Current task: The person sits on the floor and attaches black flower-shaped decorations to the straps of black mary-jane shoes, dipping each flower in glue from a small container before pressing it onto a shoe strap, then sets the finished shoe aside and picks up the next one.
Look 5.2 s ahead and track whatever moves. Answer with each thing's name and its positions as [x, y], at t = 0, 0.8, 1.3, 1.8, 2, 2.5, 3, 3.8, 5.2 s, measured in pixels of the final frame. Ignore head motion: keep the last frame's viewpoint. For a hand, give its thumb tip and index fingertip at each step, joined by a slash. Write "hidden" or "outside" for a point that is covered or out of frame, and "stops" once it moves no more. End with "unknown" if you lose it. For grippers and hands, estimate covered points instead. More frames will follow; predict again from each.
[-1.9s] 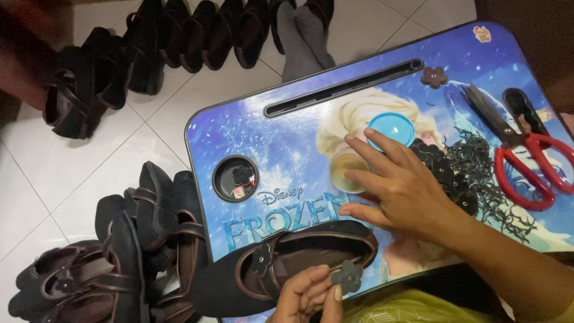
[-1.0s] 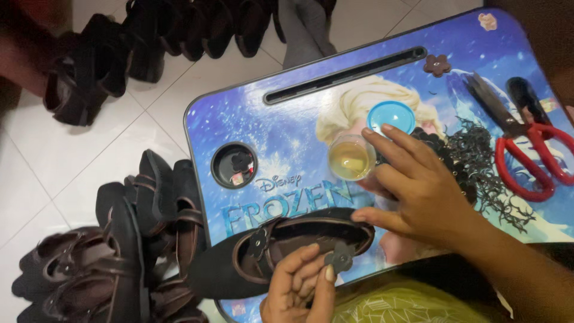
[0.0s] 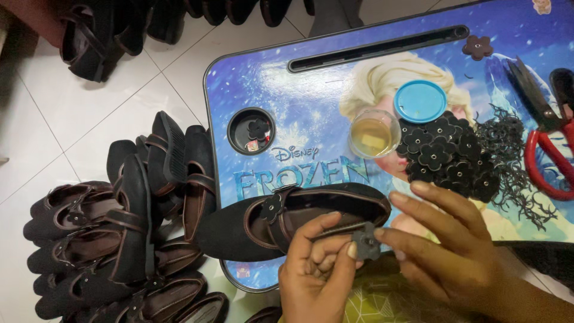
black flower decoration: [367, 241] [356, 269] [288, 254] [265, 258] [265, 253] [259, 256] [253, 263] stops
left hand: [352, 249]/[335, 216] [337, 267]/[320, 232] [236, 252]/[221, 224] [240, 255]/[227, 218] [249, 260]/[224, 217] [244, 261]/[222, 216] [222, 260]/[220, 221] [246, 271]/[222, 223] [247, 270]/[227, 222]
right hand: [402, 253]/[385, 233] [397, 298]/[394, 286] [309, 256]/[307, 204] [285, 256]/[285, 210] [284, 253]/[284, 208] [277, 255]/[278, 209] [271, 264]/[259, 203] [264, 265]/[237, 204] [266, 266]/[255, 202]

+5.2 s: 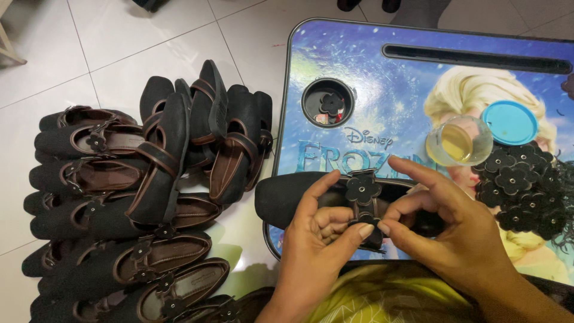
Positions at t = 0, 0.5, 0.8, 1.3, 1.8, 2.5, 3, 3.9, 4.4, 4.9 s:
black mary-jane shoe: [348, 205] [350, 210] [358, 211] [361, 212] [358, 214] [359, 224] [343, 210] outside outside [129, 269]
black flower decoration: [370, 229] [369, 233] [373, 234] [375, 239] [375, 234] [370, 250] [347, 230] outside outside [140, 252]
left hand: [363, 230]/[336, 176] [366, 230]/[339, 184] [370, 234]/[345, 191] [377, 238]/[350, 187] [384, 278]/[346, 175] [376, 283]/[337, 175] [355, 260]/[309, 170] outside outside [62, 289]/[67, 278]
right hand: [385, 231]/[393, 159] [387, 246]/[397, 169] [377, 252]/[392, 170] [411, 224]/[447, 157] [393, 206]/[373, 169] [389, 217]/[393, 170] [367, 211]/[353, 144] outside outside [160, 286]/[99, 203]

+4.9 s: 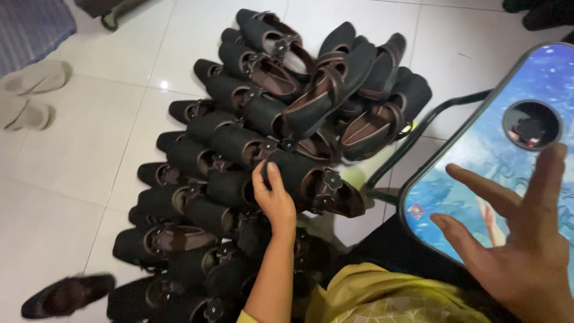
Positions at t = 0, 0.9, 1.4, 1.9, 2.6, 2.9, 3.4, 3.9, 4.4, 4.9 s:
black mary-jane shoe: [312, 186] [322, 177] stops
black mary-jane shoe: [330, 90] [354, 77] [523, 116] [507, 138] stops
left hand: [271, 168]/[268, 161] [384, 96]/[378, 77] outside outside outside outside outside outside outside outside
right hand: [437, 227]/[549, 147] outside outside outside outside outside outside outside outside outside

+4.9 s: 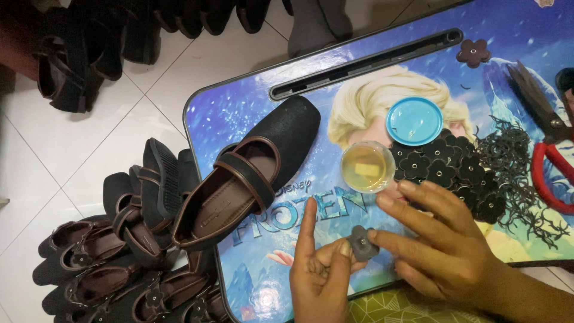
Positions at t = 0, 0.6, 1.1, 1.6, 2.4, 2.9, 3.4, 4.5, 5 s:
black mary-jane shoe: [247, 174] [247, 174] [262, 170] [281, 201] [277, 210] [274, 213] [251, 195] [265, 204] [245, 234]
black flower decoration: [362, 242] [359, 255] [313, 253] [243, 272] [250, 271] [247, 264] hidden hidden hidden
left hand: [345, 248]/[308, 206] [340, 253]/[310, 210] [266, 234]/[231, 216] [237, 262]/[243, 255] [231, 269]/[252, 269] [252, 263]/[249, 264] [266, 219]/[248, 223] [295, 201]/[265, 204] [202, 254]/[235, 238]
right hand: [397, 257]/[379, 231] [392, 260]/[380, 245] [341, 251]/[326, 212] [268, 266]/[235, 212] [266, 269]/[235, 214] [267, 271]/[236, 214] [440, 209]/[460, 147] [461, 198]/[495, 141] [508, 192]/outside

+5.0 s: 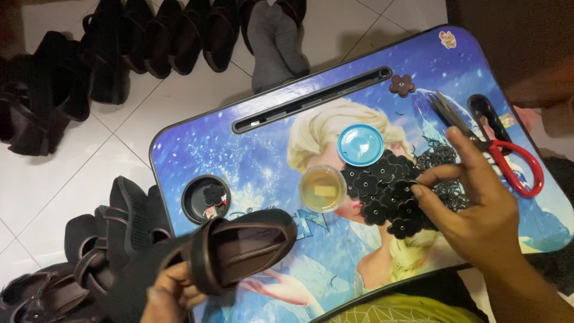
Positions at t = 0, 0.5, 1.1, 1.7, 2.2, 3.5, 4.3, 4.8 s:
black mary-jane shoe: [206, 260] [211, 268] [211, 268] [211, 268] [211, 268] [211, 268] [221, 265] [245, 322]
black flower decoration: [404, 191] [327, 268] [318, 268] [315, 259] [324, 271] [308, 309] outside outside
left hand: [157, 283]/[195, 264] [335, 275]/[325, 255] [309, 268]/[311, 255] [305, 269]/[292, 240] [306, 281]/[292, 246] [289, 315]/[273, 273] outside outside
right hand: [418, 193]/[454, 131] [346, 267]/[336, 201] [300, 225]/[302, 192] [332, 265]/[335, 235] [350, 302]/[325, 282] outside outside/[216, 297] outside/[189, 322]

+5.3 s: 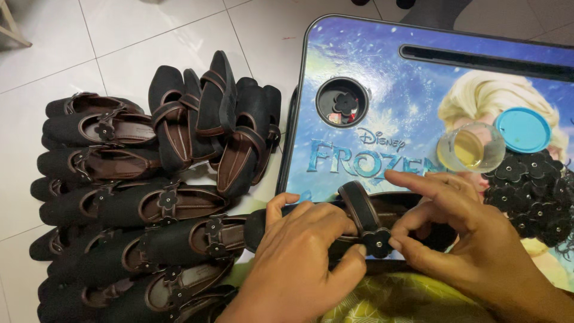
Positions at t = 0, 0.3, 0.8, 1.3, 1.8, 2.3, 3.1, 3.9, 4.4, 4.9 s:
black mary-jane shoe: [354, 224] [353, 228] [354, 230] [356, 247] [360, 252] [338, 206] [346, 206] [358, 205] stops
black flower decoration: [378, 243] [375, 245] [374, 249] [369, 274] [372, 285] hidden hidden hidden hidden hidden
black flower decoration: hidden hidden hidden hidden hidden hidden hidden [495, 231] [480, 226] [474, 220]
left hand: [357, 253]/[351, 233] [368, 262]/[349, 246] [368, 262]/[352, 251] [364, 286]/[354, 275] [373, 298]/[358, 281] [365, 248]/[345, 228] [357, 234]/[356, 217] [489, 229]/[486, 215] [473, 227]/[468, 211] [468, 225]/[464, 206]
right hand: [398, 248]/[391, 174] [397, 248]/[388, 177] [393, 262]/[391, 187] [383, 285]/[376, 214] [386, 296]/[392, 230] outside [560, 222]/outside [553, 234]/[571, 189] [493, 187]/[518, 157] [519, 208]/[545, 179]

